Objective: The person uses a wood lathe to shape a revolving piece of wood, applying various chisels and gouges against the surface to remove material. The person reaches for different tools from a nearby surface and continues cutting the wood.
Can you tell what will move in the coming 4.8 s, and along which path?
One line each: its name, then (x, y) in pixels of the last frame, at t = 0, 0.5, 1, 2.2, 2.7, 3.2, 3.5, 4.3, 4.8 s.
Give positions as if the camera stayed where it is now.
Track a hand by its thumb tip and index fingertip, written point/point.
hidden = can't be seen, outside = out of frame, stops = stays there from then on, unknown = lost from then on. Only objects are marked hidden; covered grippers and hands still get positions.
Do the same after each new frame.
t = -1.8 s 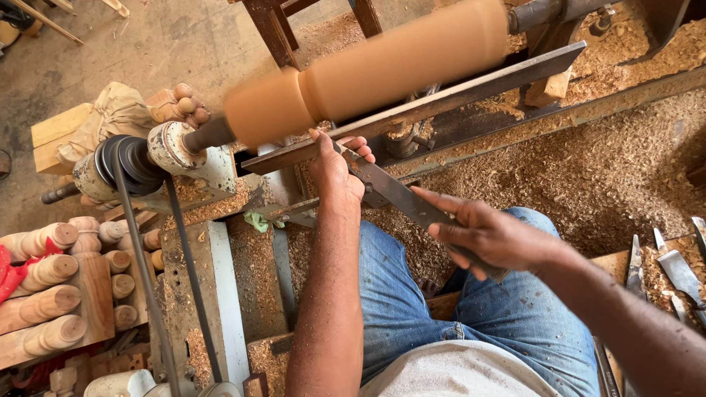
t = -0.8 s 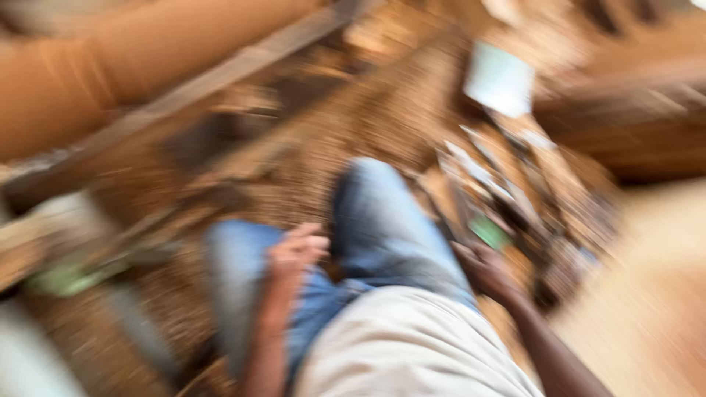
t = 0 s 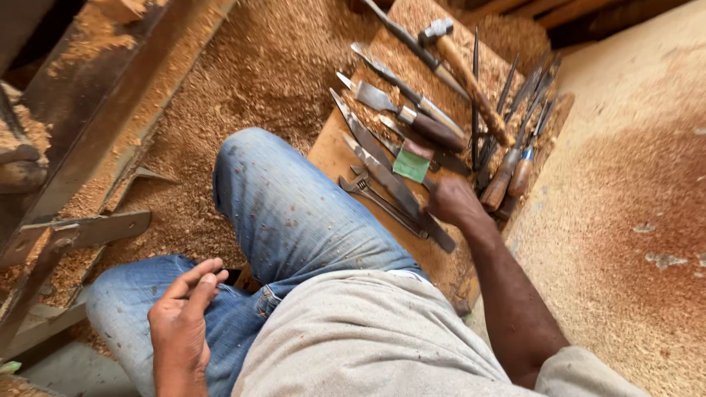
gouge with pale handle: (410, 93) (410, 105) (375, 99) (174, 147) (185, 133) (167, 148) (175, 140) (174, 132) (165, 139)
left hand: (210, 279)/(212, 265) (212, 283)/(216, 275) (218, 225)/(210, 207) outside/(82, 71) (13, 40)/(97, 57) outside/(63, 87) outside/(81, 64) outside/(62, 63) outside/(60, 66)
right hand: (417, 218)/(430, 223) (419, 117)/(421, 112) (374, 105)/(377, 114) (167, 181)/(152, 137) (172, 169)/(159, 122) (167, 184)/(153, 145) (155, 178)/(146, 132) (157, 166)/(143, 120) (140, 174)/(125, 129)

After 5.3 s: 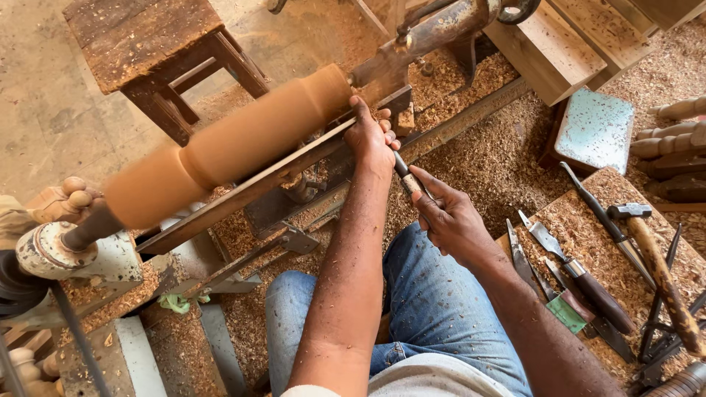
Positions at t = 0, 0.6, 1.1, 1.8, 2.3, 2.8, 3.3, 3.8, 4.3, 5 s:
gouge with pale handle: (405, 176) (395, 175) (386, 179) (405, 170) (361, 211) (365, 200) (358, 204) (347, 205) (372, 195) (352, 205)
left hand: (354, 94)/(385, 114) (334, 102)/(369, 116) (327, 106)/(359, 120) (350, 91)/(383, 110) (296, 136)/(333, 151) (313, 120)/(343, 137) (297, 128)/(332, 142) (295, 120)/(327, 137) (325, 111)/(357, 131) (288, 129)/(323, 145)
right hand: (415, 196)/(414, 167) (403, 196)/(402, 166) (393, 201)/(391, 171) (410, 192)/(411, 162) (379, 229)/(369, 204) (374, 223)/(372, 195) (370, 225)/(365, 197) (355, 227)/(351, 201) (379, 217)/(378, 190) (360, 227)/(357, 200)

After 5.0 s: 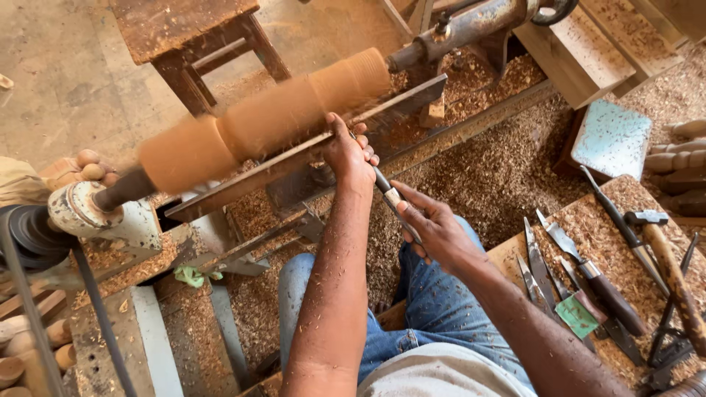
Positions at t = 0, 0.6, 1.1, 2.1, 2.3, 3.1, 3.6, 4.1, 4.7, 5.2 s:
gouge with pale handle: (387, 190) (400, 180) (411, 181) (360, 190) (371, 184) (362, 211) (375, 200) (374, 203) (360, 203) (379, 197)
left hand: (330, 111)/(360, 131) (351, 99)/(383, 119) (366, 98)/(396, 119) (315, 96)/(342, 125) (330, 90)/(354, 119) (310, 131)/(340, 150) (332, 116)/(361, 137) (321, 124)/(355, 141) (311, 122)/(336, 142) (332, 114)/(364, 133)
right hand: (400, 208)/(394, 184) (412, 197)/(408, 175) (423, 197)/(419, 173) (379, 209)/(366, 190) (388, 200)/(380, 180) (370, 227)/(366, 202) (384, 218)/(378, 195) (384, 218)/(377, 193) (370, 221)/(365, 196) (389, 215)/(385, 189)

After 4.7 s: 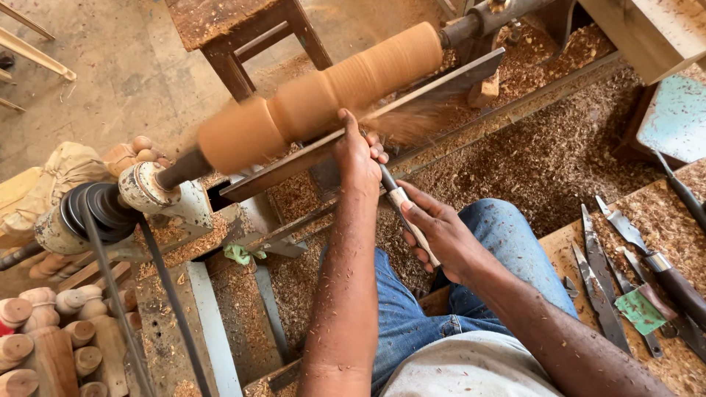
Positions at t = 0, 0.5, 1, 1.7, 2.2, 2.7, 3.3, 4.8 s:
gouge with pale handle: (393, 190) (412, 183) (427, 180) (403, 186) (373, 210) (365, 209) (371, 203) (373, 201)
left hand: (341, 109)/(366, 128) (362, 99)/(395, 118) (373, 99)/(405, 117) (347, 109)/(380, 123) (316, 135)/(347, 146) (317, 126)/(349, 147) (320, 126)/(351, 142) (321, 119)/(354, 137)
right hand: (405, 207)/(399, 182) (425, 200)/(419, 174) (442, 194)/(433, 171) (413, 202)/(405, 177) (388, 225)/(381, 201) (376, 226)/(368, 202) (382, 218)/(375, 192) (379, 217)/(374, 191)

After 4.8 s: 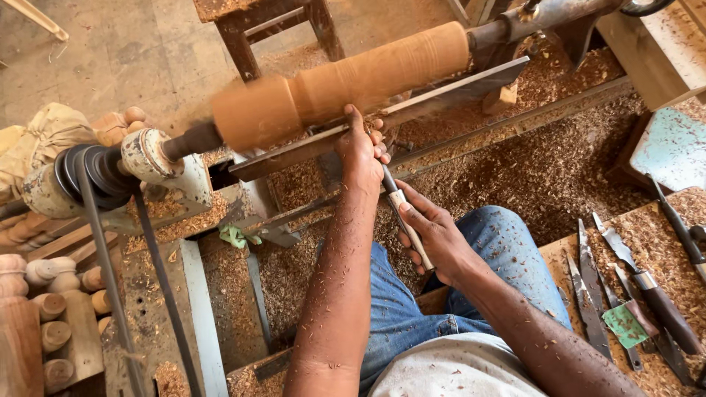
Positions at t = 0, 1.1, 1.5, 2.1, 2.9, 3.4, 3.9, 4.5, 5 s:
gouge with pale handle: (393, 192) (386, 193) (412, 186) (386, 193) (366, 201) (372, 196) (371, 196) (358, 199) (377, 195)
left hand: (348, 104)/(377, 127) (345, 105)/(374, 129) (372, 100)/(395, 115) (338, 109)/(370, 128) (330, 117)/(358, 136) (336, 113)/(362, 131) (330, 112)/(361, 131) (317, 116)/(345, 134) (342, 108)/(371, 129)
right hand: (403, 206)/(396, 181) (398, 209)/(391, 185) (422, 202)/(416, 177) (395, 208)/(386, 183) (371, 216)/(367, 192) (379, 215)/(375, 189) (376, 217)/(371, 190) (363, 218)/(358, 192) (381, 215)/(378, 188)

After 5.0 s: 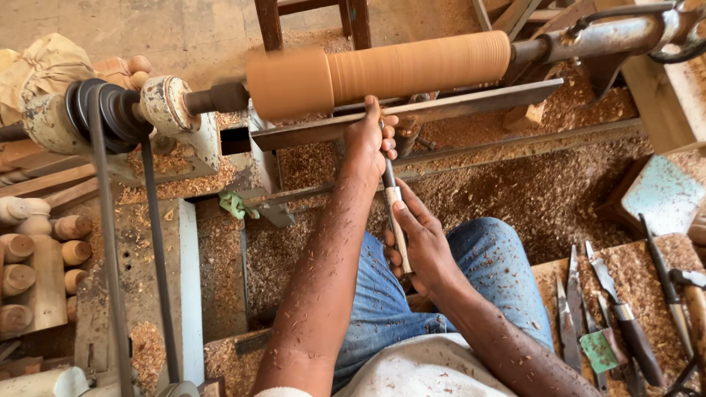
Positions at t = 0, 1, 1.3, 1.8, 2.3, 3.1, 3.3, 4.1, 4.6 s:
gouge with pale handle: (390, 187) (360, 187) (364, 185) (376, 182) (597, 305) (645, 315) stops
wide chisel with dark wooden handle: (622, 312) (622, 312) (622, 312) (622, 312) (622, 312) (601, 314) (599, 307) (356, 170) (358, 164)
left hand: (371, 96)/(394, 122) (343, 100)/(362, 122) (347, 96)/(369, 123) (350, 92)/(369, 122) (544, 217)/(531, 199) (453, 82)/(450, 62) (488, 204)/(474, 196) (341, 125)/(354, 135) (343, 124)/(358, 136)
right hand: (396, 205)/(395, 179) (366, 204)/(366, 179) (374, 203)/(373, 178) (396, 205)/(389, 175) (571, 328)/(573, 326) (597, 335)/(608, 325) (590, 317)/(595, 304) (362, 191)/(363, 157) (364, 184)/(366, 157)

